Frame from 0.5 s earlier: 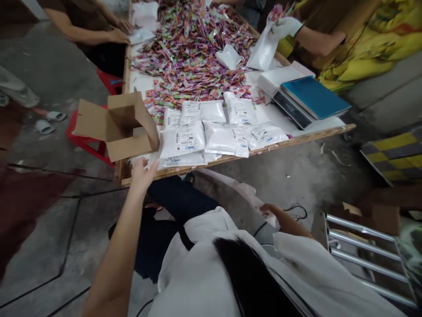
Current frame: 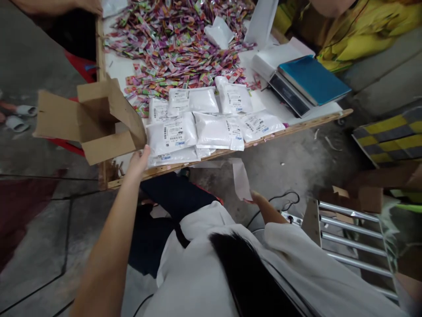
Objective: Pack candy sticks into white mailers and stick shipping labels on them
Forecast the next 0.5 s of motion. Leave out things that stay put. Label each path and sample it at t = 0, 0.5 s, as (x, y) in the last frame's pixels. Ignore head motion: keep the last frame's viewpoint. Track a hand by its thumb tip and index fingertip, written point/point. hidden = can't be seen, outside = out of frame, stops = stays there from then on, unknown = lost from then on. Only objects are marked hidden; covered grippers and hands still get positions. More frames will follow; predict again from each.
right hand: (242, 186)/(243, 188) (259, 153)/(256, 156)

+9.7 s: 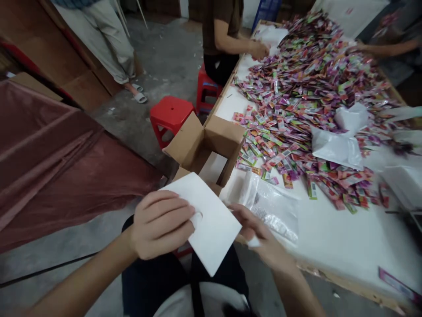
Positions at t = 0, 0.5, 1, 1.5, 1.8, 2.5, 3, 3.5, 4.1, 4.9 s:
folded strip of shipping labels: (206, 220) (197, 210) (199, 206) (212, 209) (195, 252) (202, 189) (198, 204) (202, 229) (206, 212) (200, 202)
left hand: (184, 220)/(194, 228) (186, 228)/(198, 188) (187, 198)/(197, 186) (191, 230)/(201, 242) (188, 271)/(191, 263) (220, 149)/(226, 146) (194, 189)/(180, 199) unknown
right hand: (245, 229)/(230, 210) (218, 213)/(214, 219) (227, 218)/(234, 235) (282, 222)/(295, 192) (233, 238)/(220, 228) (210, 197)/(206, 189) (211, 221)/(205, 221) (217, 247)/(208, 235) (226, 236)/(223, 234) (359, 245)/(345, 230)

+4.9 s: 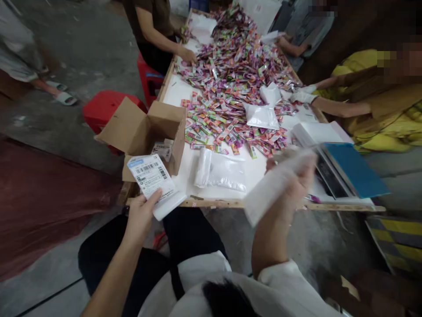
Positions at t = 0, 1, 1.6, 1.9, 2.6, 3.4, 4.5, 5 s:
folded strip of shipping labels: (156, 184) (160, 182) (160, 188) (165, 199) (157, 190) (166, 191) (162, 186) (157, 182)
white padded mailer: (262, 116) (260, 115) (235, 171) (232, 176) (235, 177) (235, 177) (216, 182) (216, 179)
single shipping label: (278, 185) (209, 169) stops
single shipping label: hidden hidden hidden hidden hidden (284, 173) (228, 171) (230, 174)
left hand: (164, 189)/(162, 190) (164, 185)/(162, 187) (166, 191)/(163, 193) (173, 207)/(171, 203) (168, 200)/(170, 203) (181, 193)/(174, 194) (175, 197)/(168, 194) (160, 193)/(155, 191)
right hand: (258, 168)/(253, 164) (249, 121)/(249, 118) (238, 188)/(228, 186) (229, 194)/(225, 190) (189, 221)/(179, 223) (272, 157)/(279, 156) (226, 170)/(227, 159) (211, 183)/(214, 169)

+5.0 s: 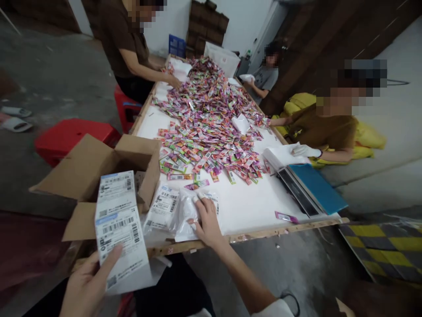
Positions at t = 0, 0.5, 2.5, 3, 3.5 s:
folded strip of shipping labels: (121, 232) (109, 219) stops
left hand: (125, 249)/(119, 243) (128, 267)/(122, 257) unknown
right hand: (191, 220)/(194, 202) (212, 214)/(225, 202) (207, 263)/(204, 248) (232, 207)/(230, 203) (244, 167)/(252, 161)

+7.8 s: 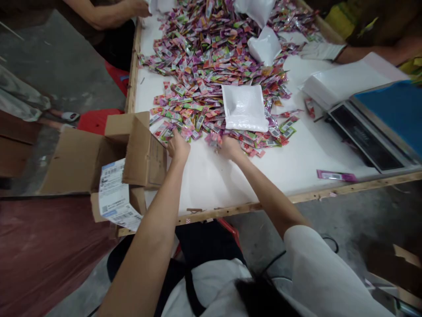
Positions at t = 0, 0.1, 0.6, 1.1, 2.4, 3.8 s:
bunch of wrapped candy sticks: (178, 133) (178, 135) (175, 137) (193, 160) (193, 156) (197, 151)
bunch of wrapped candy sticks: (216, 140) (214, 142) (241, 139) (234, 146) (267, 133) (216, 150)
left hand: (184, 142)/(177, 133) (185, 143)/(182, 137) (180, 145)/(176, 139) (192, 164)/(189, 158) (193, 163)/(189, 159) (213, 149)/(208, 148)
right hand: (216, 147)/(220, 140) (216, 150)/(217, 145) (240, 146)/(242, 139) (233, 159)/(235, 151) (264, 144)/(264, 140) (214, 161)/(215, 155)

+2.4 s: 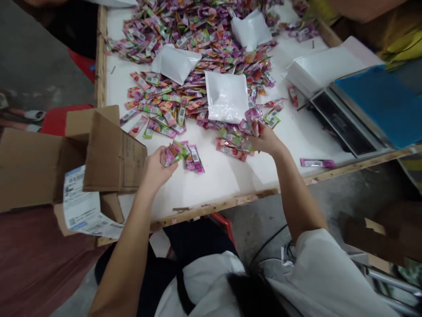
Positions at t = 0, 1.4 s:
bunch of wrapped candy sticks: (251, 125) (199, 147)
left hand: (177, 162)/(172, 158) (194, 146)/(190, 145)
right hand: (248, 137)/(249, 133) (197, 159)/(198, 152)

